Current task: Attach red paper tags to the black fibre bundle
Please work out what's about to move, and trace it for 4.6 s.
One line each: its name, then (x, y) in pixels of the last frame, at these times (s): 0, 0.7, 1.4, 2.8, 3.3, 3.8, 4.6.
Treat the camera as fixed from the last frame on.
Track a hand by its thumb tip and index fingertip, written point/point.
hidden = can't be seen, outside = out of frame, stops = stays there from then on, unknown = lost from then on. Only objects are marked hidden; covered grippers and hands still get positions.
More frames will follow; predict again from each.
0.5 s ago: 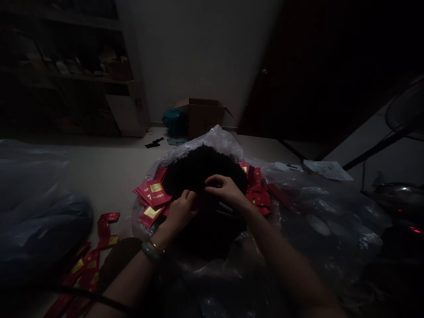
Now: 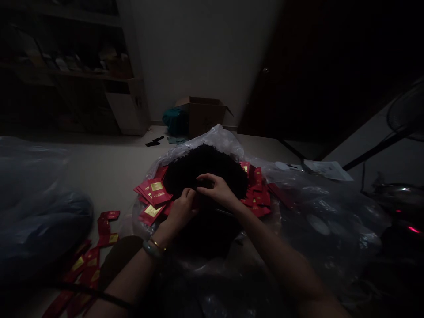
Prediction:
red pouch with gold label: (197, 200) (197, 198) (199, 200) (194, 201) (197, 206) (200, 205) (202, 208)
left hand: (194, 206)/(195, 196) (195, 204)/(195, 195) (194, 204)/(194, 196) (195, 207)/(195, 198) (205, 210)/(199, 203) (211, 216)/(207, 214) (212, 219)/(209, 214)
right hand: (198, 188)/(196, 180) (207, 189)/(199, 182) (208, 198)/(205, 194) (198, 205)/(197, 205) (204, 202)/(202, 205) (201, 207)/(205, 210) (208, 219)/(202, 210)

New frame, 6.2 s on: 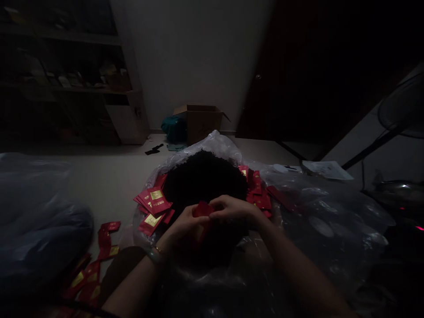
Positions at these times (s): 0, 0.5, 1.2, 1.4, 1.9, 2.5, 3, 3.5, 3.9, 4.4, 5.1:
red pouch with gold label: (201, 219) (201, 223) (200, 211) (204, 215) (206, 219) (208, 225) (209, 226) (204, 227) (205, 231) (199, 219) (204, 227)
black handheld heat sealer with white cord: hidden hidden hidden hidden hidden hidden hidden hidden hidden (229, 213) (217, 213)
left hand: (211, 218)/(210, 212) (207, 208)/(205, 210) (195, 198)/(194, 200) (202, 204)/(200, 205) (208, 209)/(205, 203) (208, 213)/(202, 213) (209, 213)/(206, 212) (217, 224)/(215, 225) (218, 227)/(217, 229) (210, 208)/(208, 208) (221, 221)/(219, 220)
right hand: (211, 221)/(208, 219) (212, 223)/(205, 216) (208, 208)/(208, 192) (206, 205)/(206, 202) (209, 207)/(211, 208) (208, 213)/(208, 212) (209, 212)/(209, 213) (205, 216)/(203, 214) (204, 214)/(203, 216) (233, 224)/(230, 211) (216, 219)/(210, 215)

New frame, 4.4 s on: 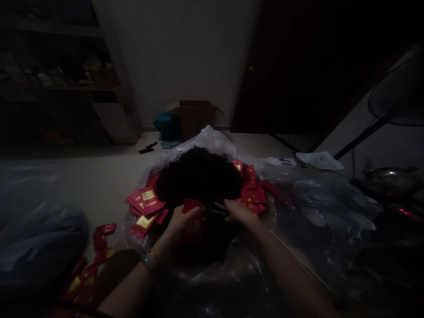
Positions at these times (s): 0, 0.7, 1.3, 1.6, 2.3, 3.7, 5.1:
red pouch with gold label: (192, 219) (197, 227) (197, 228) (196, 226) (198, 226) (196, 221) (200, 211)
black handheld heat sealer with white cord: (223, 210) (210, 212) (208, 211) (211, 209) (206, 208) (222, 208) hidden
left hand: (202, 207)/(201, 207) (214, 219)/(212, 218) (213, 222)/(212, 216) (210, 217)/(207, 215) (202, 208)/(201, 204) (194, 201)/(195, 204) (192, 208)/(191, 198)
right hand: (228, 221)/(224, 208) (208, 218)/(202, 214) (207, 215)/(201, 213) (210, 215)/(206, 206) (208, 214)/(203, 209) (216, 211)/(214, 206) (207, 207)/(203, 198)

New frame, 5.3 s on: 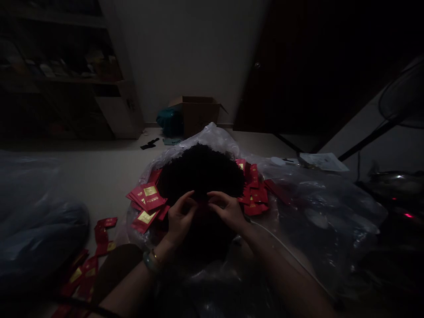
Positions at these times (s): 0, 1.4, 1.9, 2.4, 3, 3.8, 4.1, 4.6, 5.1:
red pouch with gold label: (149, 195) (146, 193) (187, 207) (201, 210) (203, 203) (196, 203) (192, 201) (190, 199) (188, 199)
right hand: (209, 205)/(205, 195) (151, 205)/(155, 205) (206, 200)/(204, 204) (209, 206)/(200, 198) (205, 200)/(205, 202) (215, 186)/(206, 200) (217, 213)/(219, 221) (197, 234)/(194, 204) (205, 228)/(195, 200)

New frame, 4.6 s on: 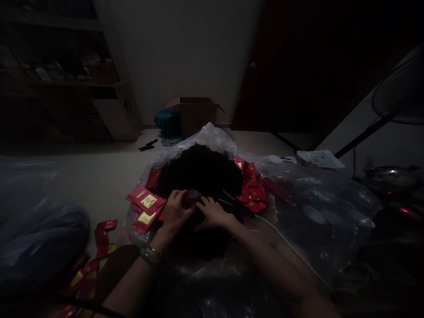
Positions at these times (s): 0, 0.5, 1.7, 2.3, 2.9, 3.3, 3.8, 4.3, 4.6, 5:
right hand: (197, 233)/(193, 204) (205, 227)/(195, 200) (194, 196)/(189, 186) (204, 180)/(198, 177) (197, 194)/(192, 180) (199, 182)/(198, 178) (196, 194)/(192, 194) (197, 198)/(192, 199) (198, 186)/(194, 184) (191, 208)/(188, 202)

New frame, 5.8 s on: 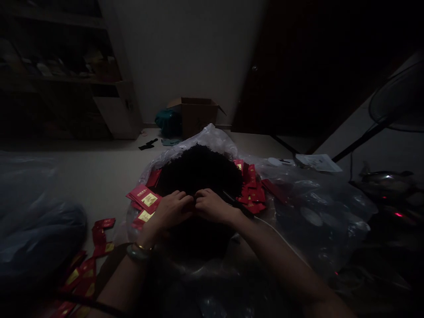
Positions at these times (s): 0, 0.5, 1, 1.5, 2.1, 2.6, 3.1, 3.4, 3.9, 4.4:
red pouch with gold label: (193, 208) (194, 209) (192, 207) (193, 207) (201, 214) (199, 217) (197, 214) (195, 211) (196, 210) (201, 219)
black handheld heat sealer with white cord: (234, 202) (234, 202) (234, 202) (234, 202) (234, 202) (234, 202) (231, 201) (230, 201) (229, 190) (218, 202)
left hand: (190, 210)/(190, 205) (193, 212)/(192, 211) (189, 209)/(193, 211) (190, 203)/(190, 195) (198, 199)/(193, 193) (204, 206)/(202, 202) (210, 212)/(206, 211) (207, 205)/(204, 202) (208, 207)/(205, 203) (215, 218)/(211, 217)
right hand: (196, 212)/(196, 213) (199, 213)/(199, 213) (195, 204)/(189, 198) (204, 193)/(200, 186) (203, 199)/(203, 201) (200, 202)/(200, 203) (212, 193)/(210, 193) (228, 209)/(228, 194) (222, 197)/(217, 183) (211, 210)/(201, 199)

